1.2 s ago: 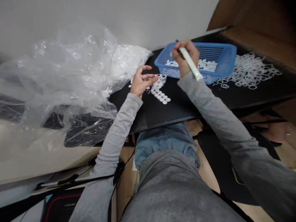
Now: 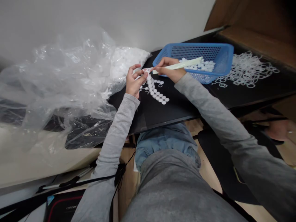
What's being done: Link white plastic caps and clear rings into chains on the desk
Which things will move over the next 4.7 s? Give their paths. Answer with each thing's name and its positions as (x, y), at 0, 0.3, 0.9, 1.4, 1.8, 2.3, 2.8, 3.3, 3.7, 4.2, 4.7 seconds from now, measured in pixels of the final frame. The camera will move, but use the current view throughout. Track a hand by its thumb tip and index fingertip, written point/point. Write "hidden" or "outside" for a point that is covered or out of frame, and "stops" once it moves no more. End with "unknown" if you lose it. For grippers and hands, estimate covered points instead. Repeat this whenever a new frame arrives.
pale green craft knife: (178, 65) (169, 78) (178, 65) (175, 72) (193, 54) (179, 64) (177, 65) (178, 62) (178, 61) (178, 62) (173, 70)
left hand: (150, 70)/(141, 65) (152, 73)/(144, 66) (152, 70)/(146, 66) (156, 73)/(151, 68) (159, 80)/(153, 72) (152, 74)/(144, 72) (156, 73)/(155, 75) (152, 73)/(148, 73) (152, 73)/(149, 73) (152, 73)/(150, 74) (157, 74)/(154, 77)
right hand: (152, 69)/(159, 70) (153, 76)/(155, 75) (159, 59)/(160, 60) (153, 72)/(160, 72) (174, 43)/(181, 40) (157, 55)/(159, 62) (159, 53)/(158, 55) (158, 69)/(160, 67) (155, 67)/(162, 67) (154, 66)/(160, 67) (153, 77)/(159, 69)

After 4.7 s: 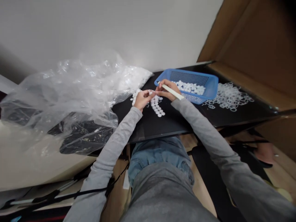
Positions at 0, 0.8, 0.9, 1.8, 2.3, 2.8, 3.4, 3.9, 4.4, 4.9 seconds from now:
pale green craft knife: (172, 91) (170, 89) (170, 90) (182, 85) (175, 85) (173, 88) (170, 92) (183, 86) (171, 98) (190, 87)
left hand: (158, 92)/(155, 94) (159, 93)/(155, 94) (158, 92)/(155, 93) (156, 92)/(154, 92) (151, 89)/(149, 90) (152, 88)/(149, 89) (154, 89)/(152, 90) (152, 86)/(151, 89) (157, 89)/(156, 92) (157, 91)/(152, 91)
right hand: (155, 95)/(161, 89) (154, 90)/(163, 85) (153, 89)/(162, 85) (170, 74)/(178, 76) (162, 81)/(161, 83) (158, 86)/(160, 90) (157, 90)/(157, 91) (168, 76)/(164, 74) (154, 90)/(157, 91) (180, 68)/(180, 73)

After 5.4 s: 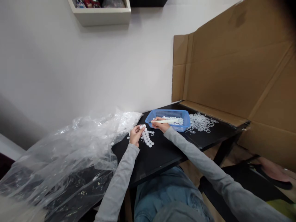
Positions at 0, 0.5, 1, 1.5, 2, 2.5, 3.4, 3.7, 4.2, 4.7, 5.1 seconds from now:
pale green craft knife: (162, 121) (161, 124) (163, 125) (166, 125) (161, 133) (172, 122) (163, 124) (162, 124) (163, 128) (166, 124) (162, 132)
left hand: (147, 127)/(143, 126) (148, 128)/(144, 126) (150, 129)/(148, 128) (149, 127)/(147, 129) (151, 129)/(150, 128) (152, 131)/(150, 130) (149, 129)/(147, 128) (149, 129)/(147, 127) (151, 131)/(148, 130) (150, 129)/(148, 129) (149, 128)/(148, 131)
right hand: (151, 122)/(154, 123) (149, 126)/(151, 126) (150, 126)/(151, 127) (151, 122)/(150, 122) (148, 130)/(150, 127) (161, 114)/(165, 115) (150, 126)/(153, 126) (149, 127)/(153, 127) (149, 128)/(152, 129) (151, 123)/(152, 124) (147, 132)/(151, 130)

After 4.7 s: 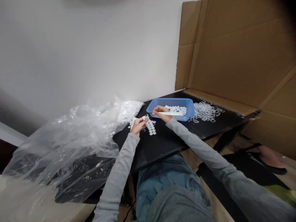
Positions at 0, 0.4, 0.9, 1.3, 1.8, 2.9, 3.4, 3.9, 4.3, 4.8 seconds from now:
pale green craft knife: (168, 113) (163, 122) (172, 113) (169, 114) (165, 118) (175, 113) (163, 115) (163, 115) (163, 115) (162, 119)
left hand: (151, 118)/(149, 118) (150, 117)/(148, 120) (156, 121)/(151, 122) (150, 119)/(147, 118) (151, 119)/(145, 118) (149, 121)/(143, 115) (148, 120)/(139, 112) (150, 122)/(138, 112) (149, 121)/(137, 112) (152, 123)/(142, 115)
right hand: (152, 112)/(154, 113) (148, 121)/(152, 119) (156, 109)/(162, 108) (157, 107)/(156, 109) (150, 118)/(153, 116) (163, 102)/(164, 105) (149, 118)/(154, 118) (149, 120)/(153, 118) (149, 119)/(154, 118) (150, 120)/(152, 121)

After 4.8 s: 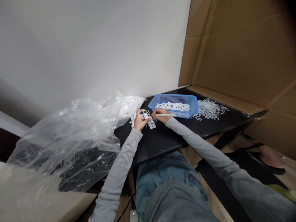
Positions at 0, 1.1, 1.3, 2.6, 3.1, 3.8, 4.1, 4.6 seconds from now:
pale green craft knife: (164, 115) (168, 114) (175, 108) (164, 117) (164, 120) (177, 109) (173, 109) (164, 111)
left hand: (154, 119)/(144, 111) (155, 116)/(151, 114) (154, 116)/(149, 113) (152, 115)/(145, 109) (150, 114)/(145, 109) (150, 113)/(144, 109) (150, 114)/(142, 108) (150, 113)/(142, 108)
right hand: (152, 116)/(154, 116) (154, 109)/(159, 108) (165, 98)/(169, 99) (150, 116)/(152, 113) (150, 116)/(152, 115) (166, 99)/(169, 98) (158, 103)/(161, 103) (153, 110)/(157, 113)

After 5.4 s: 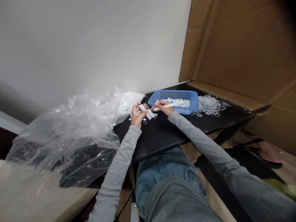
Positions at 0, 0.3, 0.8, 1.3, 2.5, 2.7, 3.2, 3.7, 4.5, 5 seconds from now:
pale green craft knife: (163, 107) (164, 107) (163, 107) (166, 111) (163, 116) (158, 121) (158, 121) (167, 112) (161, 113) (159, 113)
white plastic strip of caps and rings: (147, 111) (146, 111) (147, 110) (146, 111) (144, 107) stops
left hand: (149, 110)/(141, 104) (150, 110)/(142, 104) (150, 110)/(141, 104) (151, 113)/(141, 103) (150, 111)/(137, 102) (150, 111)/(138, 102) (151, 111)/(138, 102) (145, 109)/(133, 103) stops
right hand: (153, 104)/(157, 108) (153, 104)/(157, 108) (154, 103)/(158, 108) (151, 106)/(154, 110) (158, 102)/(153, 101) (151, 110)/(148, 109) (150, 111)/(151, 113) (160, 100)/(162, 102) (150, 112)/(149, 110) (149, 113)/(153, 112)

